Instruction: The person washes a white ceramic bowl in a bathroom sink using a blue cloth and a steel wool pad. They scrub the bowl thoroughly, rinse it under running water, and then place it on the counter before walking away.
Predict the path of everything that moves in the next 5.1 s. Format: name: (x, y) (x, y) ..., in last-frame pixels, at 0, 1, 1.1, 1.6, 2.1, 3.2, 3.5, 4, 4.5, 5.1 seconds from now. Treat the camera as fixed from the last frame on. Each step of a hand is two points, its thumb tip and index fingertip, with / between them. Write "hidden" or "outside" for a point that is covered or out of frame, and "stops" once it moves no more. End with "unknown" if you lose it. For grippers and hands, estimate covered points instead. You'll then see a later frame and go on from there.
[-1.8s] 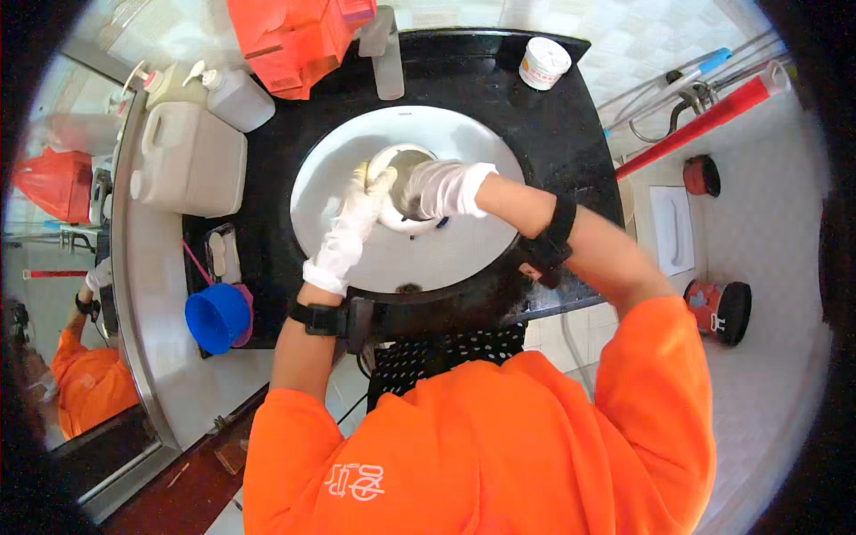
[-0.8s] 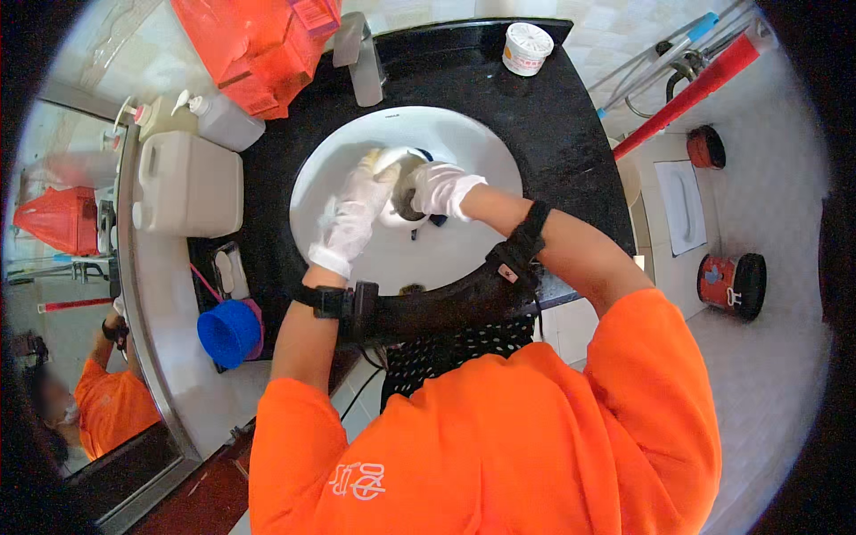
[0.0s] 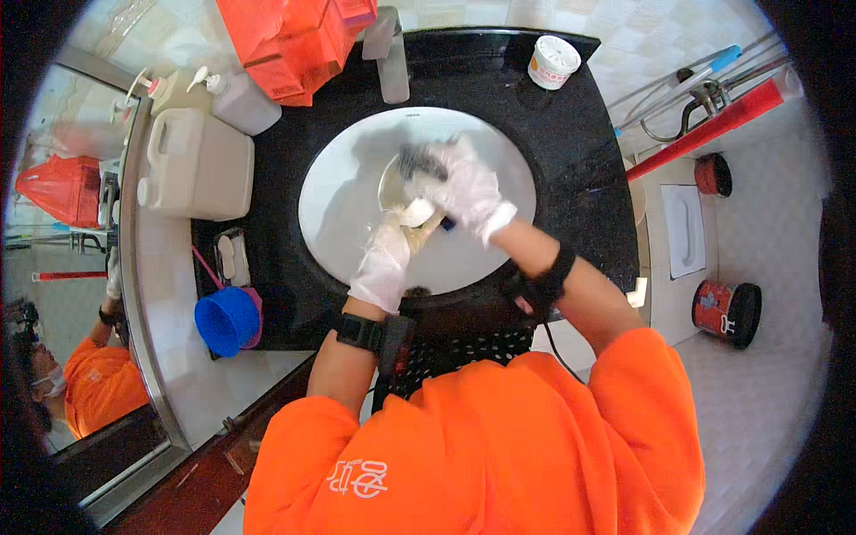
white ceramic bowl: (407, 194) (404, 172) (411, 189) (413, 197) (407, 195) (398, 184) (408, 188) (405, 196) (397, 193) (404, 200)
steel wool pad: (420, 163) (406, 189) (427, 146) (425, 151) (440, 163) (437, 151) (426, 144) (426, 150) (423, 166) (426, 158)
left hand: (398, 201)/(414, 193) (390, 199)/(403, 188) (399, 204)/(412, 191) (410, 215)/(415, 199) (400, 215)/(413, 204) (421, 218)/(406, 194) (432, 221)/(423, 200) (430, 223)/(420, 204) (430, 225)/(416, 204) (431, 236)/(421, 213)
right hand: (422, 175)/(425, 149) (408, 200)/(404, 162) (422, 155)/(425, 133) (428, 160)/(420, 137) (428, 174)/(446, 150) (422, 164)/(428, 154) (429, 152)/(430, 136) (422, 163)/(433, 144) (407, 185)/(430, 154) (417, 166)/(426, 152)

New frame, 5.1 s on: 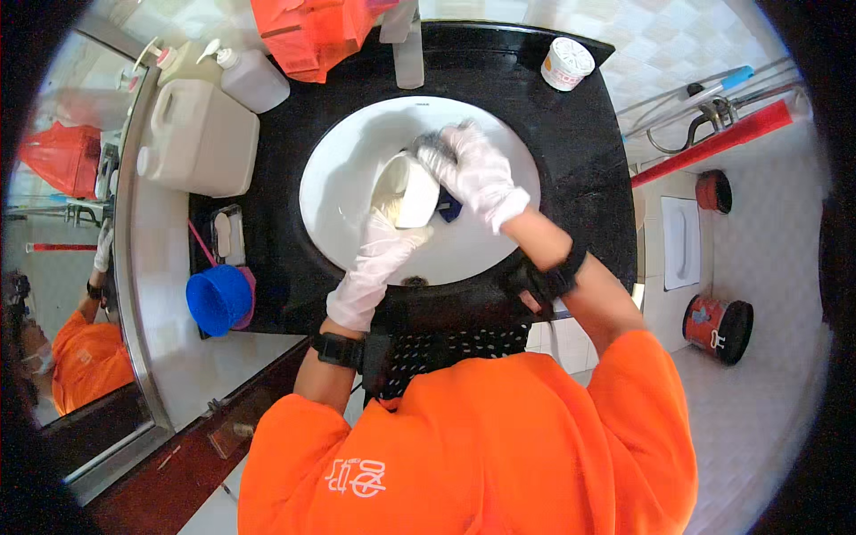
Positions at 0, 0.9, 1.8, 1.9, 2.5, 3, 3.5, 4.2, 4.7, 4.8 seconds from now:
white ceramic bowl: (407, 190) (404, 187) (402, 180) (396, 176) (412, 191) (393, 192) (385, 192) (390, 186) (392, 167) (407, 184)
steel wool pad: (432, 148) (431, 177) (423, 160) (420, 183) (431, 125) (406, 177) (395, 178) (425, 181) (453, 162) (443, 136)
left hand: (432, 227)/(422, 204) (436, 221)/(424, 192) (436, 219)/(422, 185) (435, 219)/(420, 183) (409, 205)/(406, 174) (365, 183)/(377, 173) (354, 182)/(367, 172) (347, 168)/(373, 159) (346, 159)/(364, 149) (379, 175)/(382, 159)
right hand: (423, 155)/(432, 142) (422, 174)/(439, 155) (420, 170)/(434, 148) (416, 183)/(428, 159) (424, 144)/(436, 134) (410, 167)/(421, 155) (403, 187)/(402, 169) (414, 185)/(422, 172) (439, 149)/(442, 139) (430, 128)/(429, 126)

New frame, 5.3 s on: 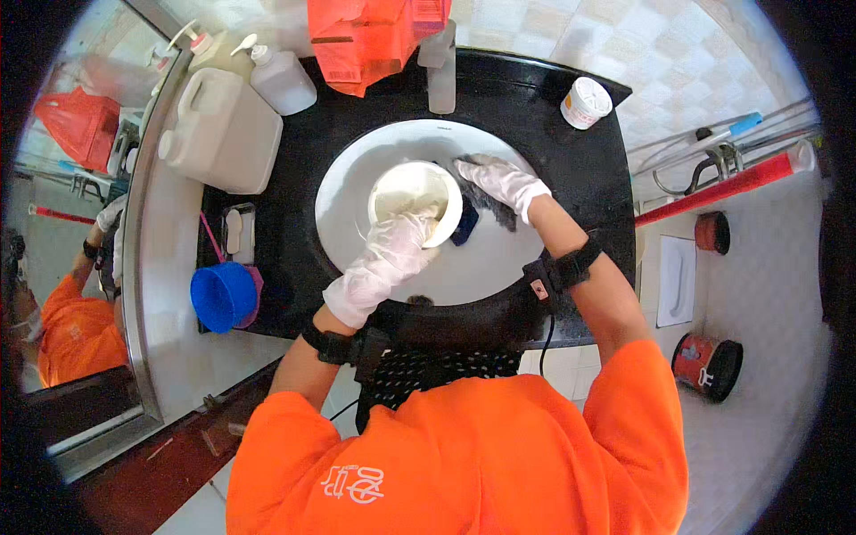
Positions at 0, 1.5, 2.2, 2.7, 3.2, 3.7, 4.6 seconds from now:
white ceramic bowl: (416, 202) (377, 220) (392, 214) (398, 208) (402, 200) (400, 204) (388, 183)
steel wool pad: (484, 185) (434, 144) (396, 209) (398, 203) (405, 193) (400, 196) (390, 171)
left hand: (436, 245)/(440, 215) (371, 238)/(363, 218) (403, 230)/(397, 213) (408, 228)/(391, 212) (408, 228)/(385, 196) (404, 224)/(388, 200) (393, 209)/(367, 185)
right hand: (454, 161)/(462, 154) (425, 164)/(428, 141) (393, 201)/(392, 188) (399, 208)/(399, 180) (408, 201)/(398, 187) (394, 191)/(399, 180) (382, 178)/(391, 170)

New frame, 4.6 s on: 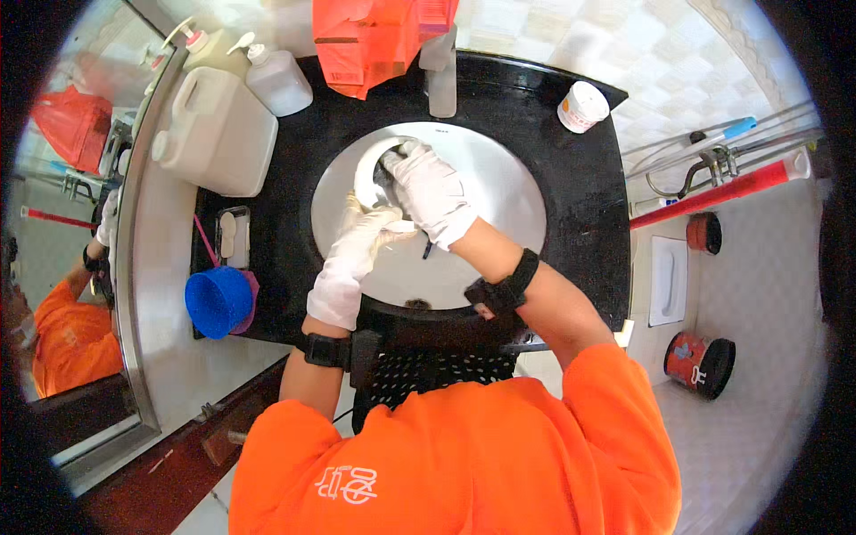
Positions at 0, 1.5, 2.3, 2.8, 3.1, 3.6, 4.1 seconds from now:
white ceramic bowl: (388, 185) (392, 189) (393, 187) (402, 188) (396, 187) (407, 180) (438, 169)
steel wool pad: (389, 173) (390, 177) (392, 181) (413, 178) (401, 193) (481, 219) (481, 219)
left hand: (393, 211)/(367, 186) (396, 215)/(382, 193) (398, 219)/(378, 188) (401, 218)/(379, 188) (393, 212)/(375, 182) (386, 195)/(384, 183) (421, 175)/(419, 171)
right hand: (383, 179)/(392, 172) (389, 190)/(392, 182) (394, 193)/(394, 185) (425, 190)/(421, 165) (414, 199)/(400, 186) (445, 81)/(457, 44) (436, 50)/(445, 43)

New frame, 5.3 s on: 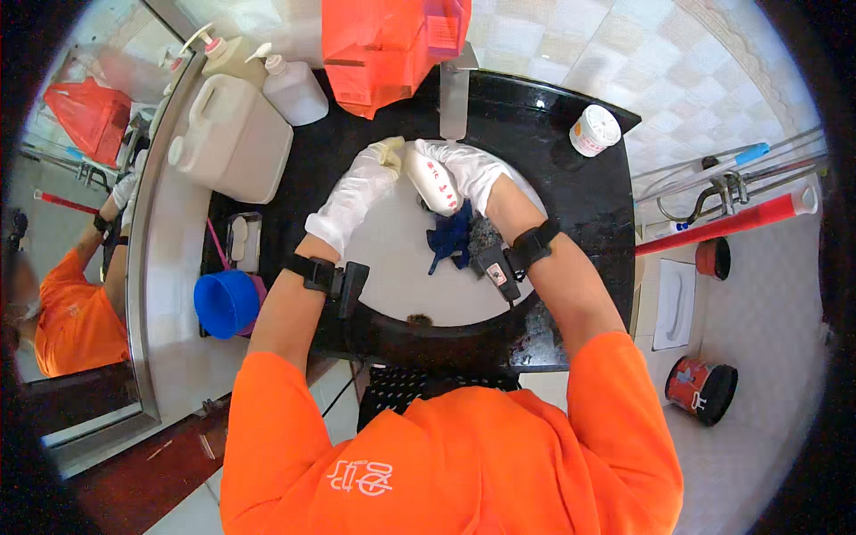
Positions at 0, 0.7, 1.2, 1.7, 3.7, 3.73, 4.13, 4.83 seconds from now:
white ceramic bowl: (432, 178) (464, 186) (434, 175) (419, 184) (431, 206) (442, 208) (421, 181) (432, 184)
blue cloth: (451, 237) (451, 237) (451, 237) (443, 240) (409, 175) (416, 181) (444, 201) (465, 201)
left hand: (397, 156)/(399, 143) (438, 191)/(462, 127) (437, 192)/(423, 158) (416, 213)/(407, 178) (439, 220)/(440, 205) (447, 229)/(450, 213) (415, 180)/(414, 168) (446, 179)/(444, 177)
right hand: (415, 145)/(414, 164) (451, 178)/(457, 174) (461, 149)/(449, 156) (450, 217)/(441, 195) (422, 182)/(425, 170) (421, 183)/(421, 172) (448, 177)/(434, 187) (445, 198)/(463, 189)

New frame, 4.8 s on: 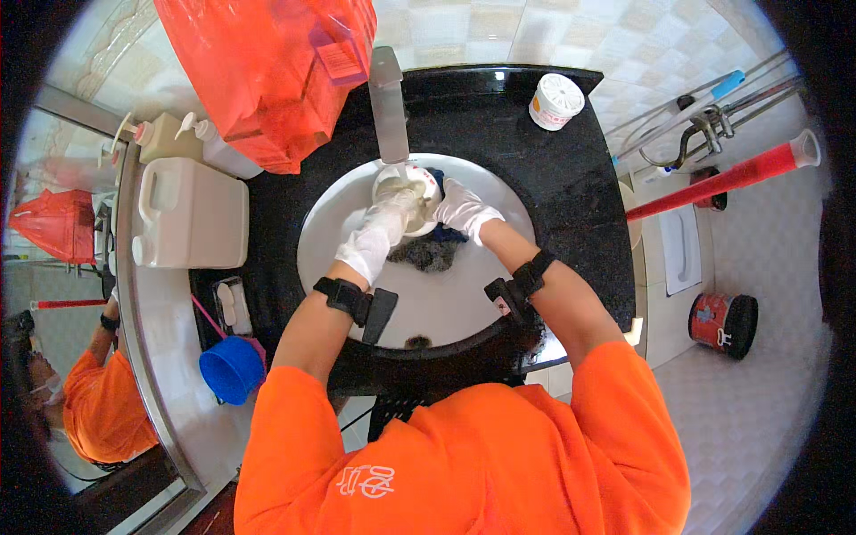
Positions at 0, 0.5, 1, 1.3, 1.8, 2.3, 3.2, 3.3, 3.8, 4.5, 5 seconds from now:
white ceramic bowl: (405, 195) (417, 222) (421, 217) (414, 235) (418, 235) (418, 241) (422, 244) stops
blue cloth: (443, 207) (439, 183) (450, 200) (429, 215) (441, 205) (426, 214) (430, 215) (435, 217) (416, 215) (417, 217) (449, 226)
left hand: (419, 188)/(416, 185) (408, 204)/(390, 189) (424, 188)/(410, 187) (413, 203)/(403, 191) (402, 216)/(390, 207) (404, 218)/(396, 217) (406, 226)/(400, 222) (406, 227)/(401, 224) (405, 226)/(397, 223) (407, 227)/(400, 217) (407, 236)/(400, 224)
right hand: (421, 208)/(439, 193) (439, 196)/(450, 177) (414, 200)/(409, 193) (409, 237)/(404, 235) (429, 191)/(432, 182) (410, 206)/(412, 202) (419, 192)/(425, 193) (425, 192)/(432, 191) (408, 208)/(411, 199) (407, 204)/(415, 199) (437, 202)/(441, 192)

